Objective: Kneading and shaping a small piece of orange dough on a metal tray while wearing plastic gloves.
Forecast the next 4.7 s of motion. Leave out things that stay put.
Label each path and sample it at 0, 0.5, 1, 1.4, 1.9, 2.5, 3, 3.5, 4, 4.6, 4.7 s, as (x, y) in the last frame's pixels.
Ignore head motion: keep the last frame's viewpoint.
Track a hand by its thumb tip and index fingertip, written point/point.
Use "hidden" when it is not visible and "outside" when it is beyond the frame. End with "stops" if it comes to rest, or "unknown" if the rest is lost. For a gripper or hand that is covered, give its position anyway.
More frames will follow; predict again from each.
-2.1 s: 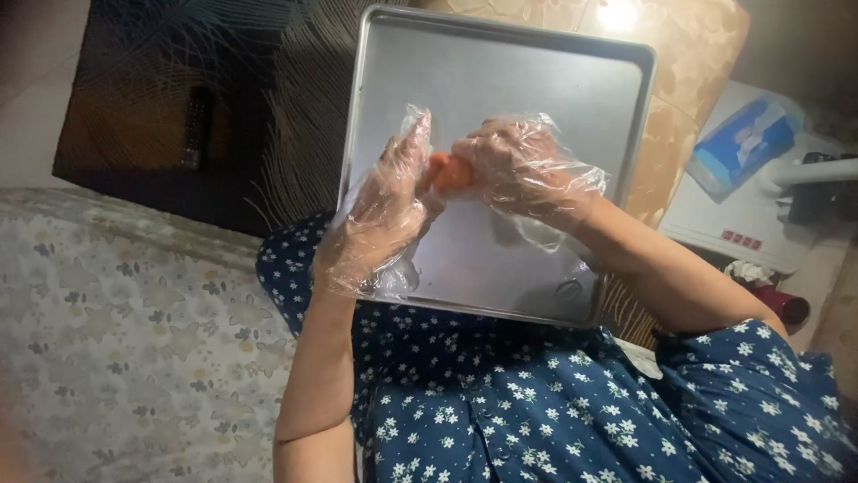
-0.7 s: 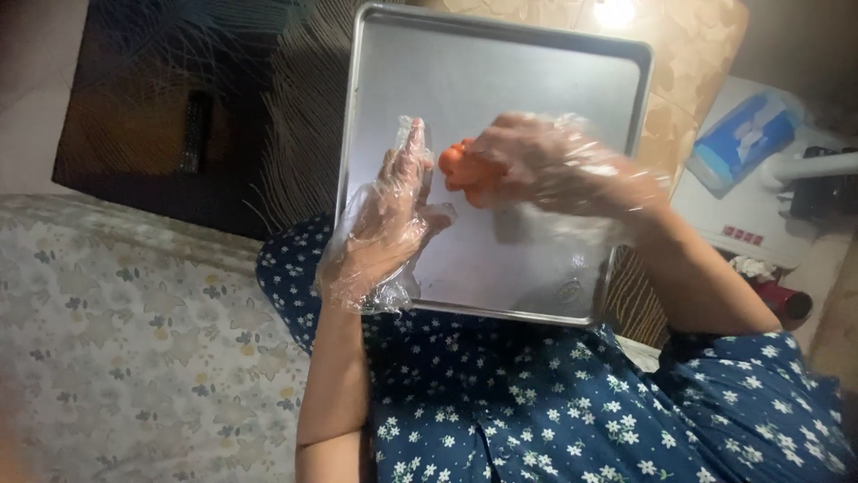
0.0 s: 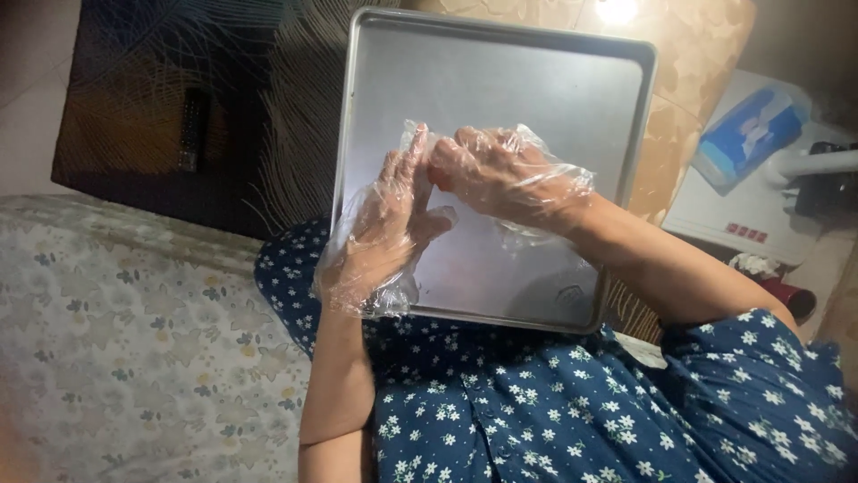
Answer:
orange dough: (453, 172) (478, 172) (465, 169) (464, 179) (469, 183) (465, 177) (457, 173) (476, 182) (483, 175) (491, 165) (489, 167)
left hand: (456, 220)/(424, 142) (455, 227)/(439, 149) (463, 222)/(432, 139) (459, 226)/(434, 144) (463, 226)/(432, 142) (462, 226)/(431, 138) (462, 213)/(440, 151) (487, 250)/(466, 164) (508, 202)/(507, 189) (502, 170)/(507, 174) (500, 175)/(504, 172)
right hand: (460, 164)/(448, 165) (522, 188)/(493, 159) (466, 169)/(453, 149) (447, 182)/(468, 181) (479, 188)/(434, 171) (483, 205)/(463, 119) (449, 202)/(436, 167) (467, 215)/(475, 179) (534, 148)/(528, 107) outside outside

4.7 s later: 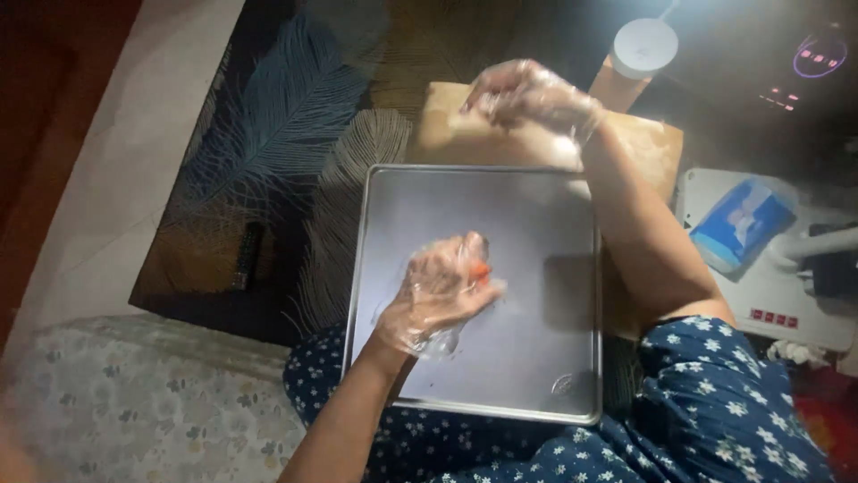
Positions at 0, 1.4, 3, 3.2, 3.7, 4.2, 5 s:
orange dough: (472, 270) (481, 262) (484, 274) (474, 276) (461, 286) (449, 295) (461, 294)
left hand: (483, 276)/(484, 273) (480, 282)/(502, 265) (522, 290)/(483, 271) (503, 304)/(474, 253) (457, 325)/(424, 271) (424, 294)/(407, 268) (455, 329)/(395, 244)
right hand: (495, 118)/(469, 117) (538, 57)/(532, 55) (611, 147)/(617, 151) (465, 260)/(455, 203) (459, 303)/(426, 290) (444, 317)/(461, 303) (440, 392)/(435, 384)

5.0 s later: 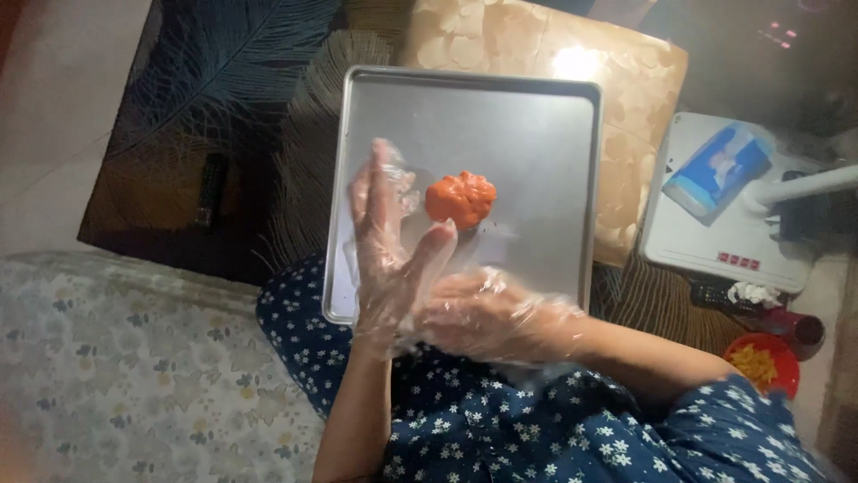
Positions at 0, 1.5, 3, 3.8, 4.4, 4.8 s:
orange dough: (460, 200) (434, 189) (444, 161) (428, 157) (419, 196) (432, 184)
left hand: (454, 234)/(384, 147) (438, 231)/(415, 159) (438, 220)/(403, 148) (435, 216)/(402, 141) (426, 229)/(398, 145) (436, 222)/(399, 143)
right hand: (429, 315)/(423, 307) (431, 197)/(427, 187) (433, 207)/(433, 171) (424, 196)/(433, 189) (430, 223)/(429, 211) (422, 212)/(430, 204)

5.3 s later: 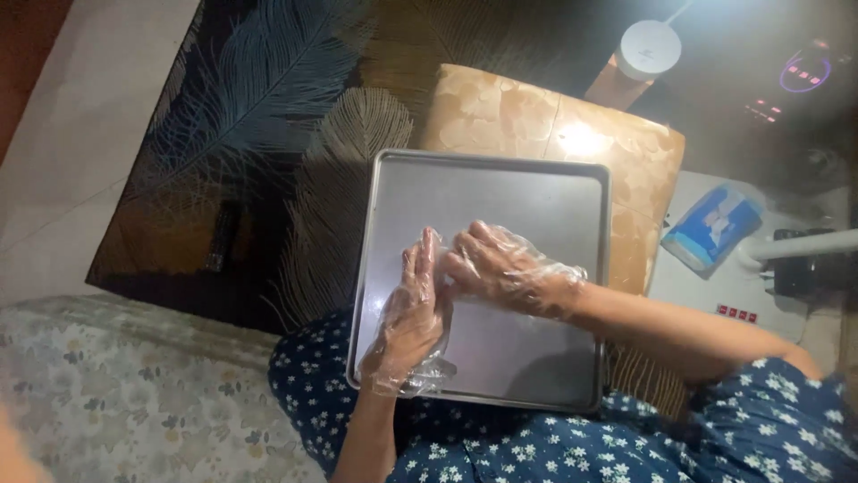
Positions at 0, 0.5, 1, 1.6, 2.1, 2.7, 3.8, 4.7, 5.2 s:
orange dough: (453, 272) (460, 263) (450, 277) (483, 264) (449, 272) (504, 271) (493, 262) (473, 258) (448, 273)
left hand: (447, 298)/(429, 231) (440, 305)/(435, 234) (453, 302)/(440, 239) (460, 293)/(438, 237) (441, 298)/(433, 232) (443, 300)/(422, 225) (432, 298)/(419, 226) (457, 291)/(447, 240) (443, 309)/(431, 229)
right hand: (443, 295)/(455, 274) (443, 293)/(466, 286) (460, 292)/(440, 270) (484, 287)/(465, 241) (442, 282)/(436, 276) (494, 293)/(491, 275) (482, 317)/(484, 297) (454, 273)/(467, 258) (434, 297)/(431, 268)

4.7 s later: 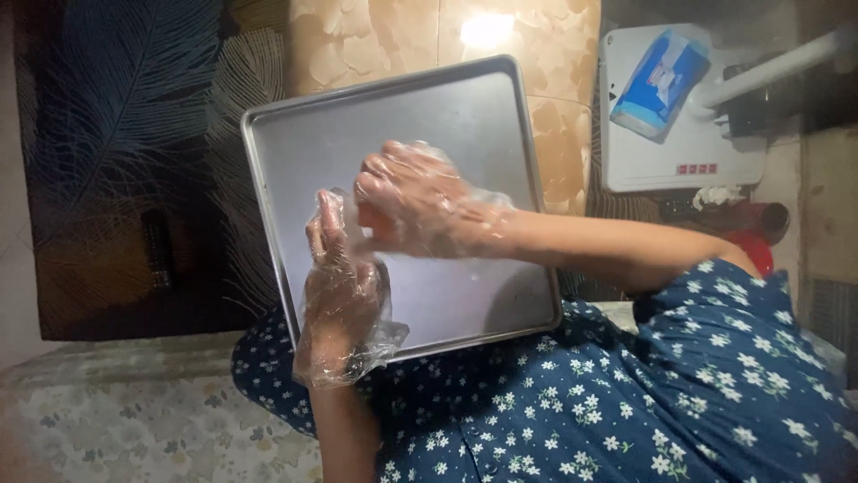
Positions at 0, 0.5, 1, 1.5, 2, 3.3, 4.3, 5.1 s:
orange dough: (378, 215) (366, 235) (373, 226) (388, 235) (380, 255) (388, 228) (368, 238) (397, 238)
left hand: (376, 253)/(345, 202) (369, 277)/(322, 195) (369, 271)/(316, 192) (372, 271)/(327, 195) (354, 265)/(317, 192) (360, 259)/(328, 187) (362, 274)/(322, 191) (359, 260)/(326, 192)
right hand: (364, 237)/(370, 217) (359, 265)/(345, 235) (357, 252)/(375, 238) (380, 272)/(356, 229) (369, 256)/(367, 241) (375, 234)/(397, 233) (375, 259)/(355, 234) (399, 254)/(391, 224)

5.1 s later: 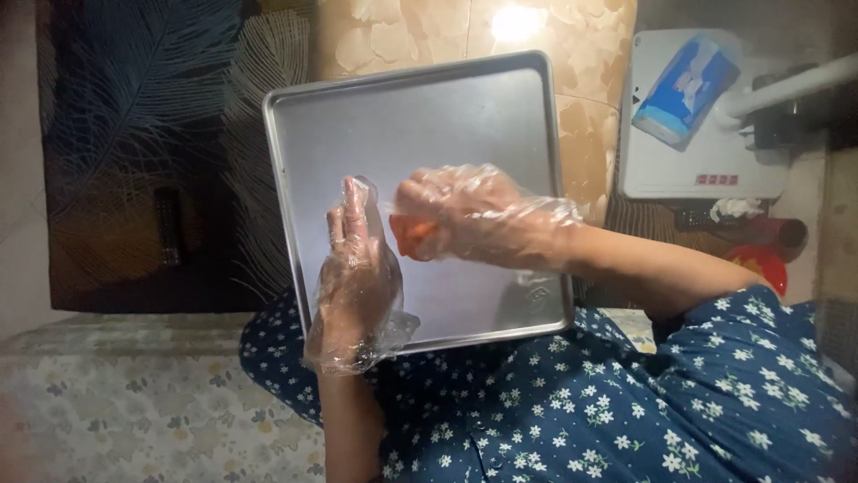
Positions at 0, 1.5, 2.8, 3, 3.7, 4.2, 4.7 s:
orange dough: (416, 233) (385, 221) (378, 210) (385, 218) (392, 227) (398, 236) (400, 252)
left hand: (376, 252)/(348, 182) (377, 255)/(351, 180) (367, 262)/(354, 202) (358, 267)/(356, 191) (376, 253)/(366, 191) (364, 274)/(354, 184) (371, 250)/(359, 184)
right hand: (417, 250)/(411, 218) (396, 252)/(374, 216) (396, 220)/(375, 193) (391, 226)/(400, 213) (394, 271)/(380, 224) (388, 265)/(393, 245) (407, 282)/(395, 242)

